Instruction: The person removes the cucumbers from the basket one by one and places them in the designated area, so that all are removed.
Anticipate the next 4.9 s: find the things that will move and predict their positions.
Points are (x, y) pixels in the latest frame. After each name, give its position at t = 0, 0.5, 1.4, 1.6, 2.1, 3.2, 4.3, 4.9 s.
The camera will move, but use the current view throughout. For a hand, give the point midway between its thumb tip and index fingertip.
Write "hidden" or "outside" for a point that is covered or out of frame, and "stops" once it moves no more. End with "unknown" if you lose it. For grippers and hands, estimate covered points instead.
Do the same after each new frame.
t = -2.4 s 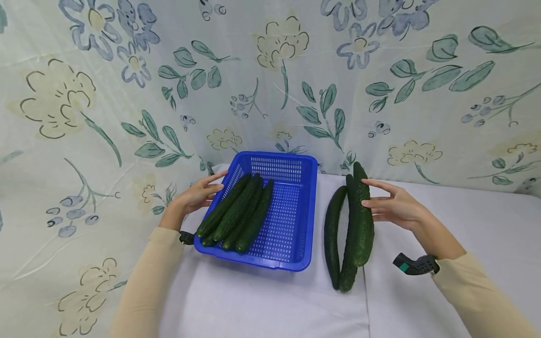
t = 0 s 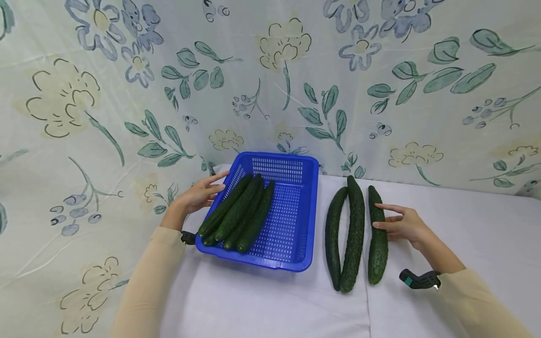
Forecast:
right hand: (380, 215) (381, 216) (391, 199) (385, 191) (370, 176) (292, 174) (267, 195) (264, 201)

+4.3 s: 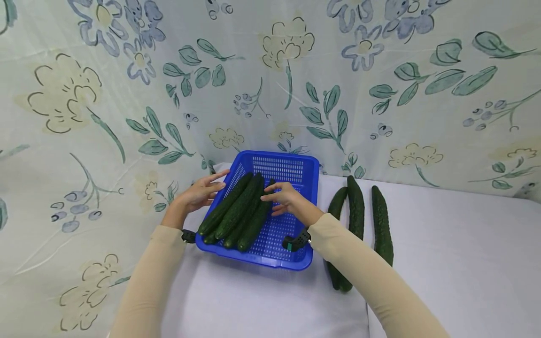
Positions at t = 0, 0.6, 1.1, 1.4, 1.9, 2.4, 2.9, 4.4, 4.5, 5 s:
dark green cucumber: (259, 216) (259, 216) (259, 216) (258, 217) (258, 217) (260, 216) (263, 211) (286, 215) (288, 217) (298, 223)
right hand: (267, 194) (264, 200) (263, 204) (263, 205) (263, 204) (265, 201) (269, 196) (290, 192) (292, 194) (304, 197)

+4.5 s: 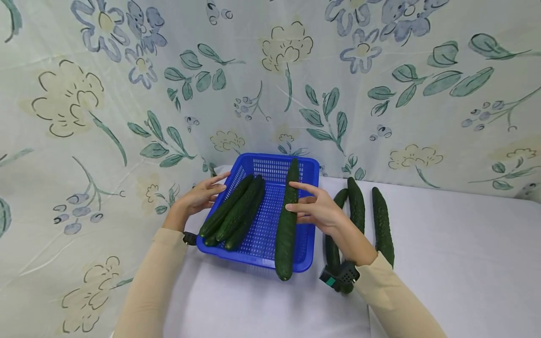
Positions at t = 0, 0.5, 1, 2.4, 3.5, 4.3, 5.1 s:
dark green cucumber: (288, 219) (299, 224) (320, 226) (373, 232) (405, 238) stops
right hand: (293, 195) (305, 199) (324, 201) (376, 208) (407, 215) (409, 220) (406, 222)

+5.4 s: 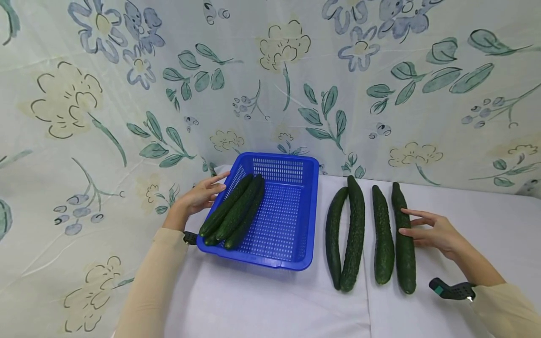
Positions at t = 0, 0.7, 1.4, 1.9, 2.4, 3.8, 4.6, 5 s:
right hand: (406, 221) (409, 220) (403, 200) (372, 185) (332, 178) (264, 181) (253, 185) (247, 189)

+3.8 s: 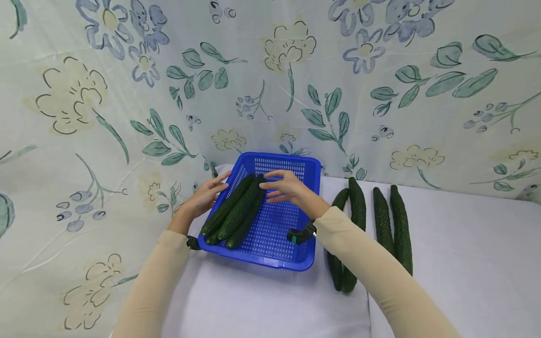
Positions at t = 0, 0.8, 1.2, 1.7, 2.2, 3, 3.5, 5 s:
dark green cucumber: (242, 207) (242, 207) (242, 207) (241, 208) (244, 207) (256, 203) (275, 206) (327, 217)
right hand: (267, 181) (255, 185) (249, 189) (250, 189) (253, 187) (263, 180) (281, 179) (331, 187)

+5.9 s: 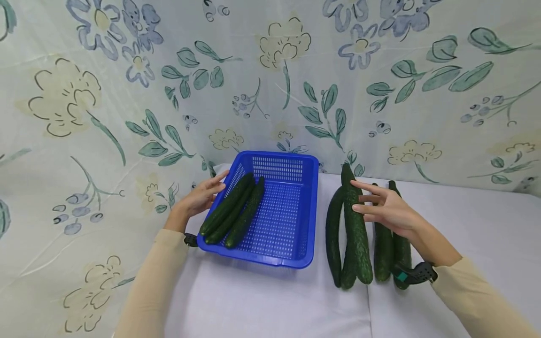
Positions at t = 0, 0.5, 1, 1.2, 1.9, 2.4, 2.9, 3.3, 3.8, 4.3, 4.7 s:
dark green cucumber: (355, 223) (379, 222) (398, 225) (404, 226) (421, 231) (423, 236) stops
right hand: (359, 194) (385, 193) (404, 198) (411, 199) (429, 206) (428, 210) (427, 213) (423, 214) (423, 217) (425, 218) (428, 215)

